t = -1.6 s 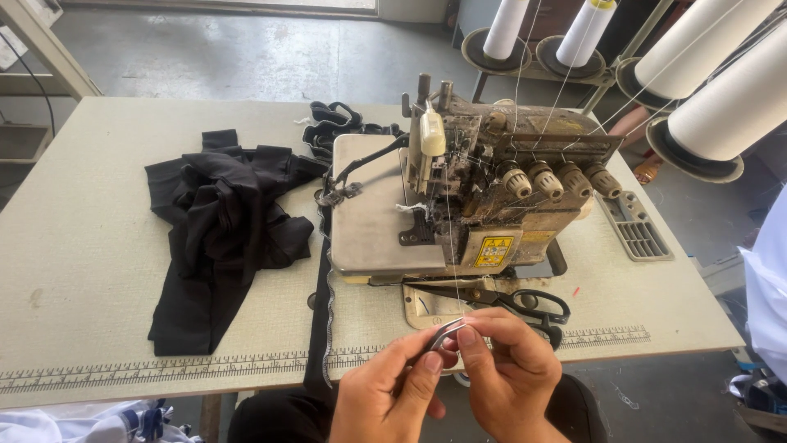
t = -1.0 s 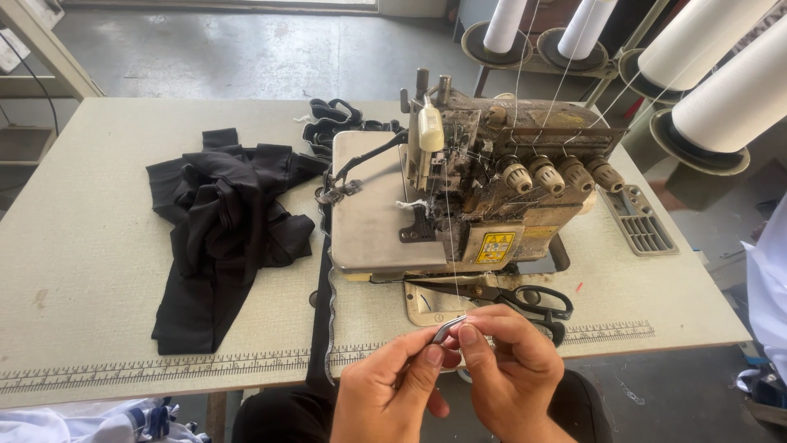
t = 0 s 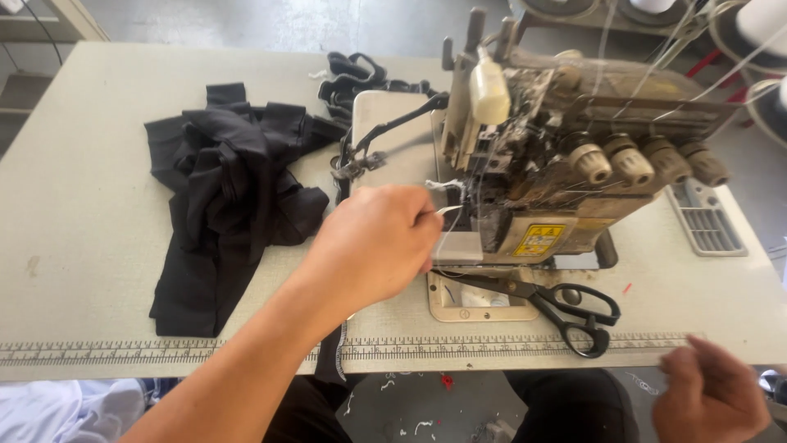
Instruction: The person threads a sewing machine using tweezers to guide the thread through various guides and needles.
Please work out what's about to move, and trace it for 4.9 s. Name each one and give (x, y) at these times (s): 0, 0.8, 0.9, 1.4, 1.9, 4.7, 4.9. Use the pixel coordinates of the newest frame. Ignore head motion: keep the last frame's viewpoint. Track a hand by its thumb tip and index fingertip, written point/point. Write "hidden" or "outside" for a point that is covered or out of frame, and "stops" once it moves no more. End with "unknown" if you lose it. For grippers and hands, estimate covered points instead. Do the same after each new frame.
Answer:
metal tweezers: (440, 213) (439, 212) (439, 210) (437, 210) (438, 210) (356, 147) (365, 151)
white sewing thread: (475, 219) (467, 227) (467, 227) (465, 228) (465, 227) (399, 178) (412, 181)
left hand: (422, 216)/(425, 260) (419, 218)/(405, 252) (418, 218)/(404, 251) (419, 219)/(407, 254) (420, 218)/(410, 251) (353, 148)/(344, 184) (372, 150)/(368, 188)
right hand: (682, 348)/(688, 337) (705, 389)/(697, 401) (714, 387)/(698, 401) (720, 379)/(699, 399) (711, 397)/(700, 404) unknown

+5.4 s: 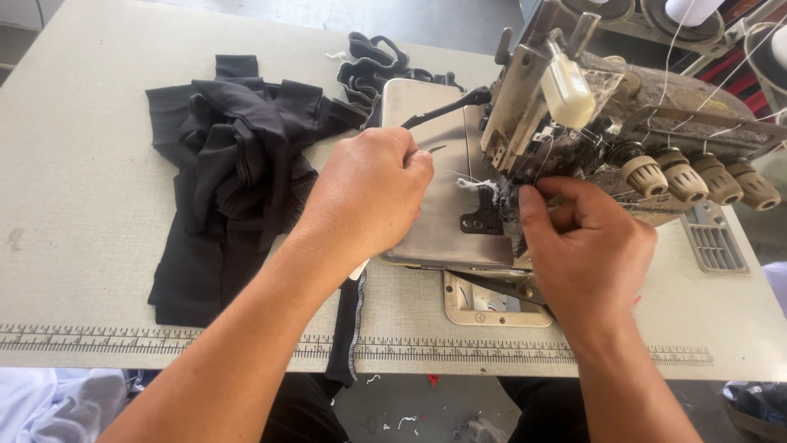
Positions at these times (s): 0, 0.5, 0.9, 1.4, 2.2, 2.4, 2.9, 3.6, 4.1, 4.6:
metal tweezers: (430, 151) (414, 139) (364, 119) (327, 121) (467, 204) (472, 205) (410, 201) (363, 160) (405, 112) (482, 184)
white sewing thread: (482, 183) (532, 201) (427, 163) (422, 164) (493, 214) (497, 216) (462, 223) (442, 227) stops
black presser foot arm: (425, 117) (425, 117) (425, 117) (425, 117) (425, 117) (425, 117) (425, 117) (425, 117) (434, 114) (485, 156)
left hand: (421, 151)/(416, 191) (406, 141)/(397, 180) (356, 126)/(347, 163) (320, 125)/(328, 164) (465, 212)/(439, 218) (447, 210)/(437, 222) (409, 229)/(379, 230) (387, 169)/(365, 196) (413, 128)/(385, 149) (488, 209)/(460, 230)
right hand: (529, 191)/(540, 187) (528, 221)/(525, 229) (524, 223)/(520, 203) (538, 285)/(534, 261) (512, 368)/(506, 357) (507, 370)/(501, 361) (506, 371)/(500, 362) (500, 374)/(495, 363) stops

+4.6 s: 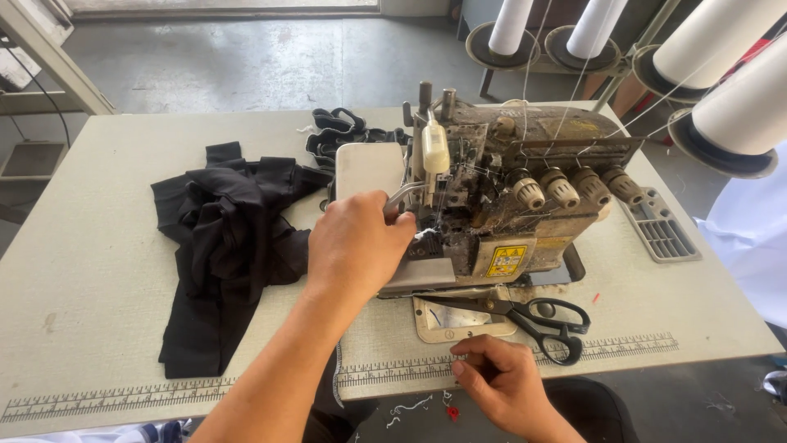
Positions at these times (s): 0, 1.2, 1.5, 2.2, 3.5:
metal tweezers: (397, 199) (409, 212) (410, 213) (422, 263) (453, 260)
black presser foot arm: (407, 178) (415, 189) (416, 191) (427, 201) (425, 206)
small dark presser lift lever: (407, 113) (407, 113) (407, 113) (428, 121) (413, 150)
left hand: (404, 218)/(388, 239) (432, 230)/(406, 246) (437, 236)/(405, 245) (433, 249)/(419, 244) (444, 252)/(429, 274)
right hand: (456, 365)/(454, 358) (549, 288)/(537, 294) (412, 60)/(416, 53) (406, 112)/(412, 91) (400, 147)/(425, 112)

